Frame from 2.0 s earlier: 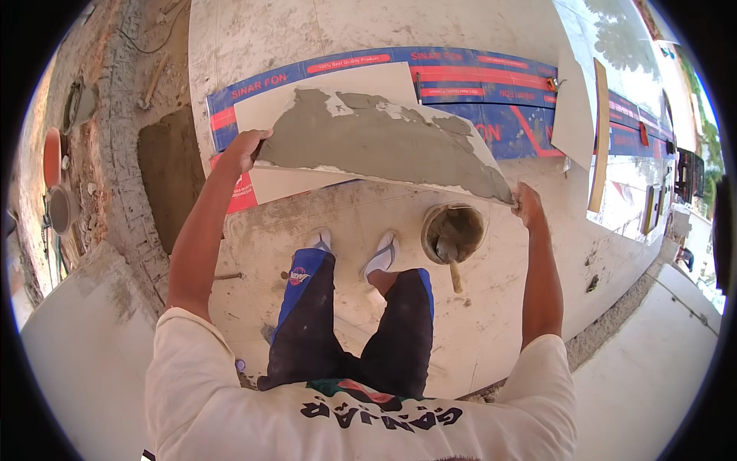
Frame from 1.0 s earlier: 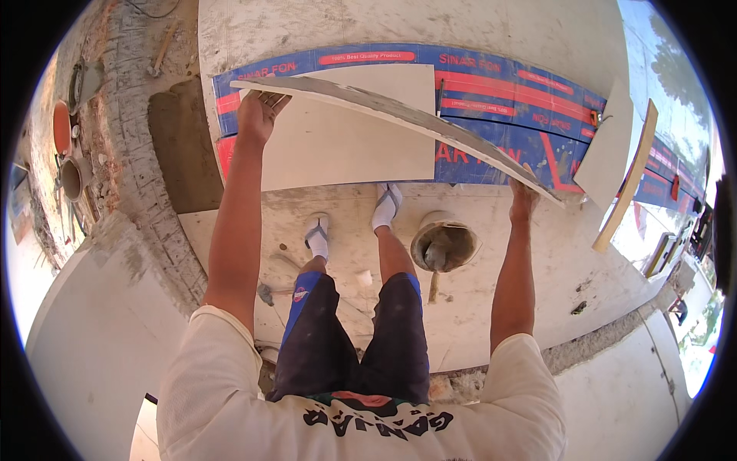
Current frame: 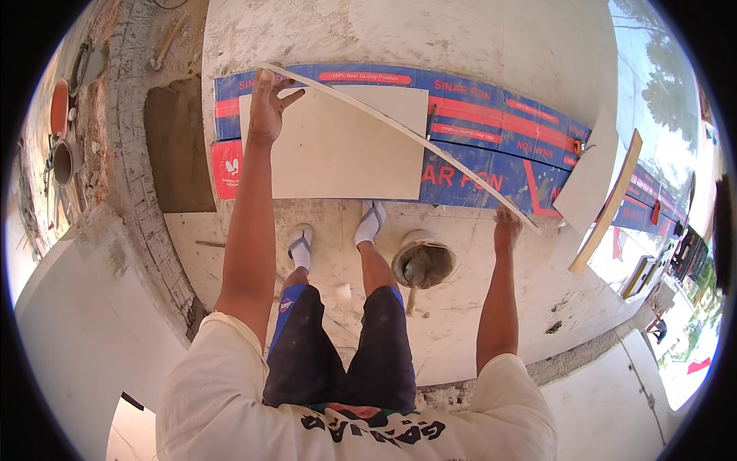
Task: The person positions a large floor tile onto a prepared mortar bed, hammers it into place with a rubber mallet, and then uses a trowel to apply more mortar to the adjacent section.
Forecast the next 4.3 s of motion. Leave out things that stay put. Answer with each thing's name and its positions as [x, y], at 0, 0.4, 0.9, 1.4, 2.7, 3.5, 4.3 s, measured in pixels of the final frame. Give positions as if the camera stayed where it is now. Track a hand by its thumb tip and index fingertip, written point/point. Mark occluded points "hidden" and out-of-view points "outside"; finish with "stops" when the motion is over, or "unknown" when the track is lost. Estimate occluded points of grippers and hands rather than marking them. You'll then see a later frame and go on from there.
large cream floor tile: [397, 127] [369, 124] [333, 117] [393, 119] hidden hidden [80, 109]
left hand: [267, 71]/[283, 66] [271, 80]/[277, 74] [278, 112]/[294, 106] [431, 146]/[442, 140] [102, 249]/[112, 246] [28, 268]/[37, 270] [54, 186]/[60, 198]
right hand: [502, 209]/[504, 200] [482, 176]/[495, 158] [364, 135]/[375, 125] [365, 122]/[381, 125] unknown

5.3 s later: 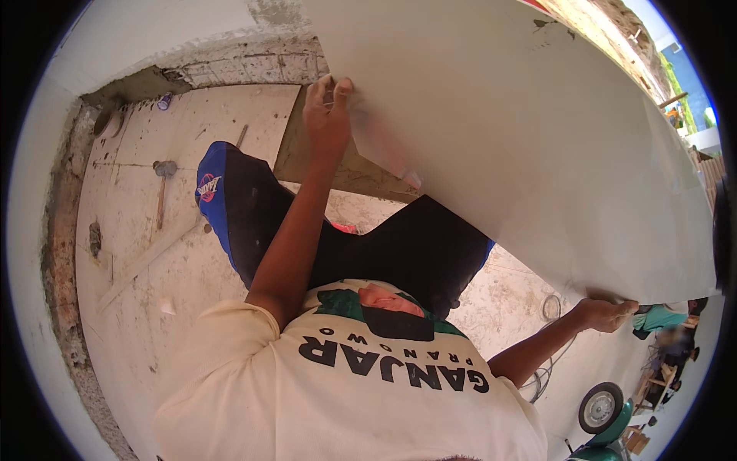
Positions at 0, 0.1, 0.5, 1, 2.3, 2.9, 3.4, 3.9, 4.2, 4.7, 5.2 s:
large cream floor tile: [524, 150] [517, 142] [476, 109] [416, 125] [368, 146] [366, 147] [363, 151] [363, 153] stops
left hand: [344, 80]/[332, 78] [347, 79]/[342, 79] [325, 60]/[324, 70] [299, 105]/[297, 116] [291, 130]/[285, 133] [288, 128]/[281, 134] [287, 133]/[277, 134] [290, 140]/[278, 137] [279, 147]/[272, 146] stops
right hand: [636, 302]/[629, 291] [643, 290]/[635, 280] [669, 204]/[671, 200] [547, 150]/[536, 153] [451, 167]/[446, 172] [450, 167]/[445, 173] [448, 165]/[445, 176] [451, 167]/[448, 175] [444, 164]/[444, 174] [444, 164]/[447, 174] [446, 161]/[451, 170]

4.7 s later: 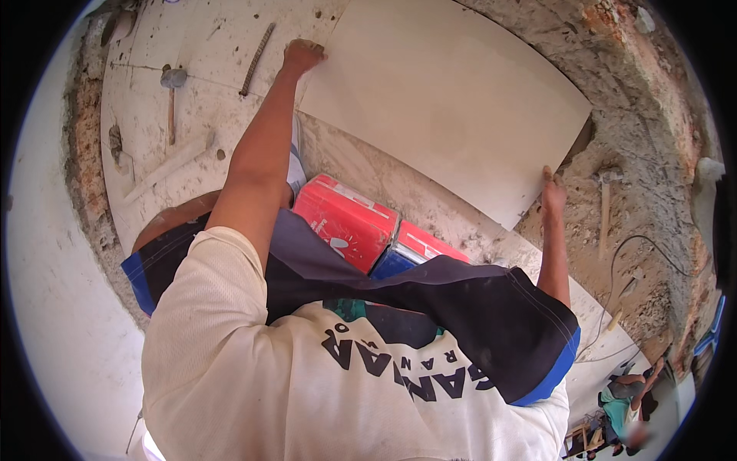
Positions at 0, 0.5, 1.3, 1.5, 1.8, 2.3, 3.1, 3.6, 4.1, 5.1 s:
large cream floor tile: [443, 101] [446, 104] [447, 102] [445, 103] [438, 112] [452, 101] [445, 86] stops
wooden-handled claw hammer: [606, 204] [606, 204] [606, 204] [606, 204] [606, 204] [606, 204] [593, 176] [603, 227] [601, 355] [569, 183]
left hand: [326, 57]/[318, 54] [323, 56]/[320, 53] [332, 54]/[327, 47] [323, 57]/[319, 52] [317, 56]/[315, 54] [356, 55]/[350, 38] [460, 124]/[470, 89] [584, 244]/[576, 203] [577, 394]/[587, 369] [434, 172]/[453, 131]
right hand: [547, 166]/[544, 174] [552, 168]/[551, 174] [545, 167]/[546, 174] [535, 167]/[543, 175] [527, 168]/[538, 174] [533, 168]/[545, 172] [598, 185]/[603, 170] [633, 205]/[644, 185] unknown

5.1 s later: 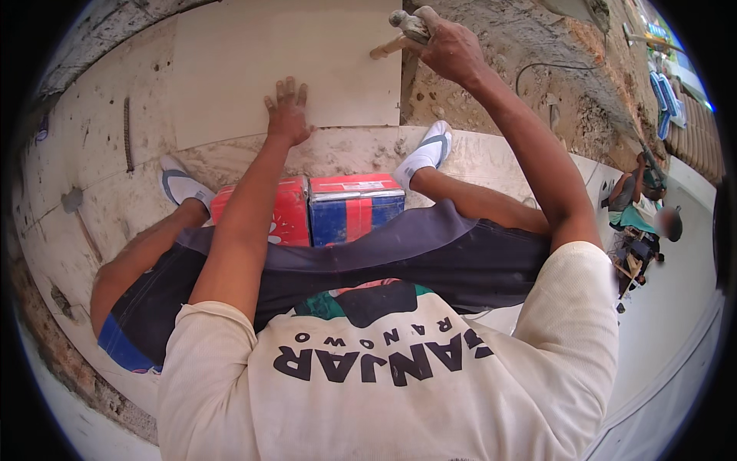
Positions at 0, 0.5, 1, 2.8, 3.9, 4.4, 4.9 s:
wooden-handled claw hammer: [400, 37] [413, 3] outside outside [155, 46] [151, 58] [157, 57]
left hand: [311, 129]/[304, 87] [313, 120]/[307, 78] [309, 99]/[305, 62] [281, 92]/[244, 62] unknown
right hand: [413, 37]/[421, 22] [418, 4]/outside outside outside [160, 38]/[170, 11] [157, 54]/[165, 21] [164, 44]/[169, 8]

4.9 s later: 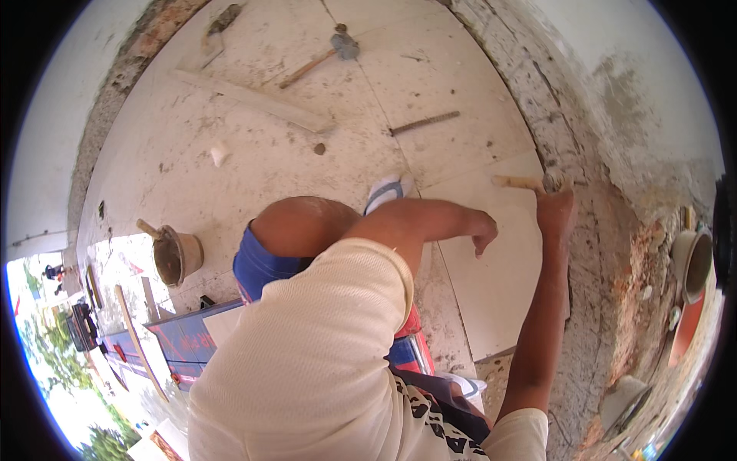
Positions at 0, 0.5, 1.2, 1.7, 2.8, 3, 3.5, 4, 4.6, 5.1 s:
wooden-handled claw hammer: [532, 183] [527, 180] [444, 66] [417, 78] [482, 190] stops
grey rubber mallet: [336, 51] [336, 51] [353, 49] [365, 35] [561, 195] [579, 191] [607, 211] [590, 265] [568, 314] [609, 340]
left hand: [480, 254]/[490, 229] [378, 75]/[367, 63] [347, 62]/[341, 57] [362, 53]/[359, 62] [522, 268]/[527, 228] [519, 267]/[525, 225] [519, 266]/[524, 224] [525, 259]/[528, 222] [502, 293]/[508, 274] [503, 289]/[509, 270]
right hand: [542, 188]/[570, 182] [553, 173]/[572, 171] [461, 96]/[471, 82] [409, 119]/[409, 104] [550, 228]/[553, 226] [566, 221]/[565, 219] [586, 219]/[575, 215] [609, 272]/[603, 261] [549, 344]/[550, 343] [575, 349]/[574, 344]

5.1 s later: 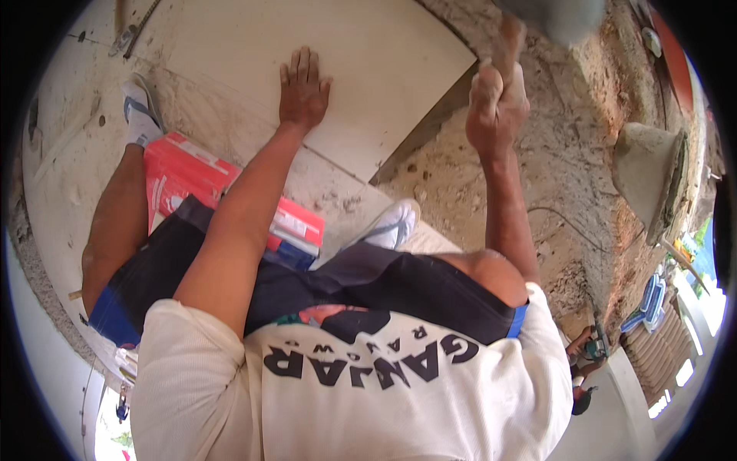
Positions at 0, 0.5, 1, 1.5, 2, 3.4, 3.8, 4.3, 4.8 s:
grey rubber mallet: [536, 17] [562, 108] [441, 73] hidden outside outside [471, 11] [373, 67] [499, 157]
left hand: [332, 73]/[318, 47] [334, 75]/[322, 50] [335, 72]/[325, 48] [332, 71]/[316, 43] [321, 53]/[296, 27] [314, 88]/[289, 58] [320, 147]/[299, 95] [317, 146]/[299, 91] [317, 153]/[298, 97]
right hand: [483, 69]/[482, 68] [471, 106]/[472, 104] [439, 113]/[445, 112] [534, 24]/[534, 16] outside [423, 40]/[435, 37] [432, 84]/[437, 83] [401, 126]/[411, 125] [493, 197]/[503, 196]

